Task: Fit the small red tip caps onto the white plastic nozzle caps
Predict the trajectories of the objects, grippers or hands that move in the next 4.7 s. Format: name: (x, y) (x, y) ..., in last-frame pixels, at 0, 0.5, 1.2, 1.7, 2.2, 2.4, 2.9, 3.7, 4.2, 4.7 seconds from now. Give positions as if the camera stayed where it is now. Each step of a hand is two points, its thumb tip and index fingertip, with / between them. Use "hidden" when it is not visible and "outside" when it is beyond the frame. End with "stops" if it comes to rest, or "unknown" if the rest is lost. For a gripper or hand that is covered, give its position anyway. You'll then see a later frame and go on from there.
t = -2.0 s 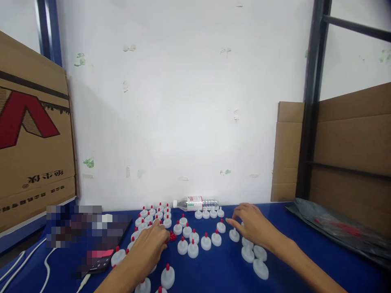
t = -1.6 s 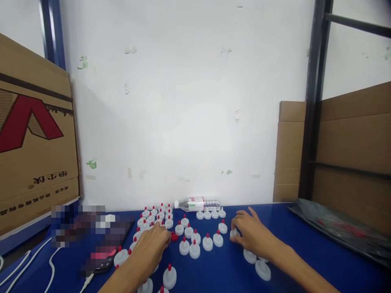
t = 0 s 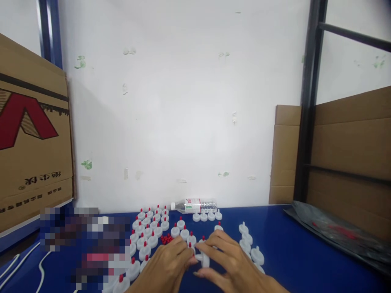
white plastic nozzle cap: (204, 259) (202, 258) (228, 222) (223, 231) stops
white plastic nozzle cap: (243, 229) (243, 229) (243, 229) (243, 229) (243, 229) (240, 227) (232, 222) (204, 247) (205, 252) (204, 258)
small red tip cap: hidden (193, 251) (226, 216) (222, 224) stops
left hand: (191, 255)/(191, 270) (192, 252)/(190, 272) (162, 234)/(164, 246) (161, 242)/(165, 249) (162, 242)/(165, 250) (162, 238)/(165, 245) (165, 236)/(172, 241) (185, 245)/(195, 253) (193, 254)/(202, 262) (191, 250)/(195, 258)
right hand: (199, 274)/(194, 249) (198, 269)/(193, 246) (227, 216)/(227, 218) (225, 221)/(224, 227) (232, 218)/(237, 221) (232, 223)/(236, 228) (231, 222)/(224, 213) (207, 261)/(197, 236) (204, 266)/(196, 243) (203, 270)/(198, 246)

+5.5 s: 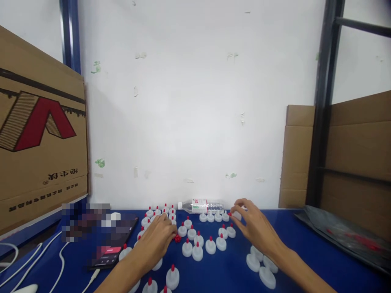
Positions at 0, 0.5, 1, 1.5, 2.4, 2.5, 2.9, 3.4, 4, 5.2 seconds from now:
white plastic nozzle cap: (236, 216) (236, 225) stops
white plastic nozzle cap: hidden hidden (254, 237) (237, 217) (210, 247) (210, 247) (211, 249) (224, 232) (209, 227) (209, 227)
white plastic nozzle cap: (225, 217) (225, 217) (225, 217) (225, 217) (225, 217) (225, 217) (225, 217) (225, 217) hidden (222, 232)
small red tip cap: hidden hidden hidden hidden (202, 246) (202, 246) (203, 247) (218, 230) hidden hidden
left hand: (173, 230)/(176, 238) (174, 241)/(175, 247) (173, 241)/(176, 244) (177, 240)/(179, 247) (200, 246)/(205, 247) (200, 245)/(206, 245) (200, 247)/(202, 263) (177, 229)/(180, 236) (170, 240)/(173, 246) unknown
right hand: (234, 213)/(231, 213) (238, 219)/(237, 221) (249, 237)/(252, 236) (235, 217)/(235, 213) (209, 260)/(204, 238) (209, 259)/(205, 238) (207, 262)/(201, 242) (221, 231)/(219, 230) (212, 215)/(211, 217) (221, 234)/(217, 235)

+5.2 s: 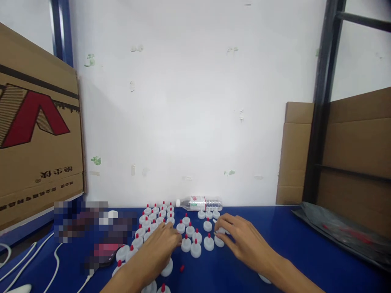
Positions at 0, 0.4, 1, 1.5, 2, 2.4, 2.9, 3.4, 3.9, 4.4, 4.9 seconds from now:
white plastic nozzle cap: (221, 231) (219, 236) (209, 243) (210, 241) (210, 245) (209, 250) (234, 208) (235, 216) (227, 216) stops
small red tip cap: (182, 268) (198, 271) (199, 241) (200, 242) (200, 244) (201, 247) (232, 201) (232, 211) hidden hidden hidden
right hand: (220, 232)/(216, 233) (219, 237)/(215, 237) (214, 249)/(207, 242) (214, 251)/(211, 254) (214, 256)/(210, 260) (213, 260)/(206, 261) (234, 206)/(231, 208) (235, 212)/(234, 220) (235, 210)/(226, 212) (216, 209)/(220, 218) (219, 209)/(219, 212)

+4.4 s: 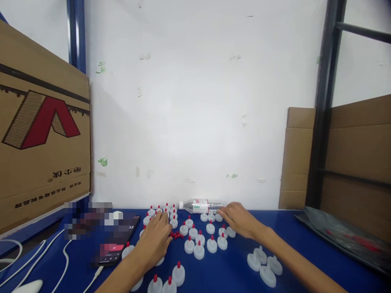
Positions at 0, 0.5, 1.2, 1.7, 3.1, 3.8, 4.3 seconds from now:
white plastic nozzle cap: (219, 217) (226, 215) (222, 227) (219, 236) (212, 241) (212, 240) (224, 212)
small red tip cap: hidden hidden (169, 256) hidden (203, 242) (215, 218) (222, 205)
left hand: (168, 238)/(171, 236) (166, 239)/(172, 237) (174, 230)/(175, 237) (177, 265)/(184, 264) (202, 240)/(205, 256) (199, 237)/(199, 257) (174, 229)/(173, 238)
right hand: (219, 212)/(222, 221) (222, 213)/(222, 215) (221, 232)/(212, 226) (219, 243)/(208, 233) (216, 252)/(208, 245) (222, 250)/(204, 250) (225, 218)/(218, 210)

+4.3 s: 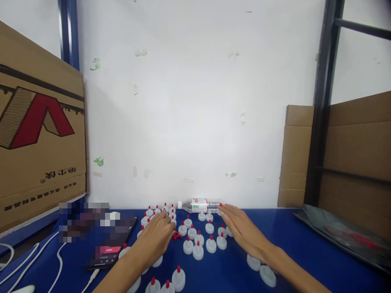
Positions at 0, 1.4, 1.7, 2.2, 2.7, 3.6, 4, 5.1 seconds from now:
white plastic nozzle cap: (222, 212) (215, 223) stops
white plastic nozzle cap: (254, 262) (240, 243) (221, 232) (213, 245) (214, 246) (212, 264) (227, 228) (223, 216)
small red tip cap: (221, 204) (215, 217) stops
small red tip cap: hidden hidden hidden hidden (203, 245) (215, 232) (220, 226) (220, 210)
left hand: (171, 229)/(170, 238) (176, 237)/(179, 242) (185, 234)/(189, 238) (190, 241)/(204, 245) (197, 242)/(202, 252) (196, 268)/(205, 266) (176, 229)/(180, 235) (164, 235)/(170, 242)
right hand: (223, 217)/(216, 209) (244, 249)/(238, 240) (219, 238)/(215, 227) (209, 257)/(203, 237) (211, 258)/(204, 235) (201, 283)/(196, 244) (220, 231)/(215, 225) (218, 214)/(217, 210)

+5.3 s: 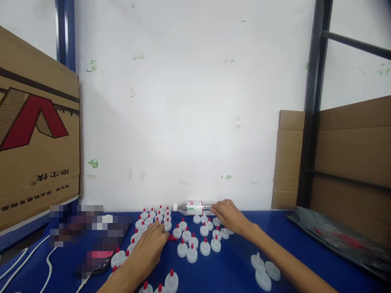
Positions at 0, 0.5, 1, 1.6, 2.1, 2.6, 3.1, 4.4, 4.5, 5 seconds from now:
white plastic nozzle cap: (204, 219) (204, 218) (204, 215) (188, 235) (190, 236) (188, 231) (189, 234) (207, 216) (207, 216) hidden
left hand: (158, 239)/(166, 243) (161, 240)/(166, 243) (165, 233)/(168, 238) (181, 233)/(183, 236) (182, 233)/(186, 237) (182, 229)/(183, 240) (185, 229)/(181, 249) (166, 239)/(171, 246) stops
right hand: (211, 209)/(212, 214) (205, 218)/(203, 223) (201, 218)/(201, 213) (193, 245)/(183, 229) (188, 246)/(176, 228) (187, 241)/(182, 223) (187, 242)/(181, 228) (211, 211)/(209, 219) (211, 211)/(210, 220) (201, 215)/(200, 218)

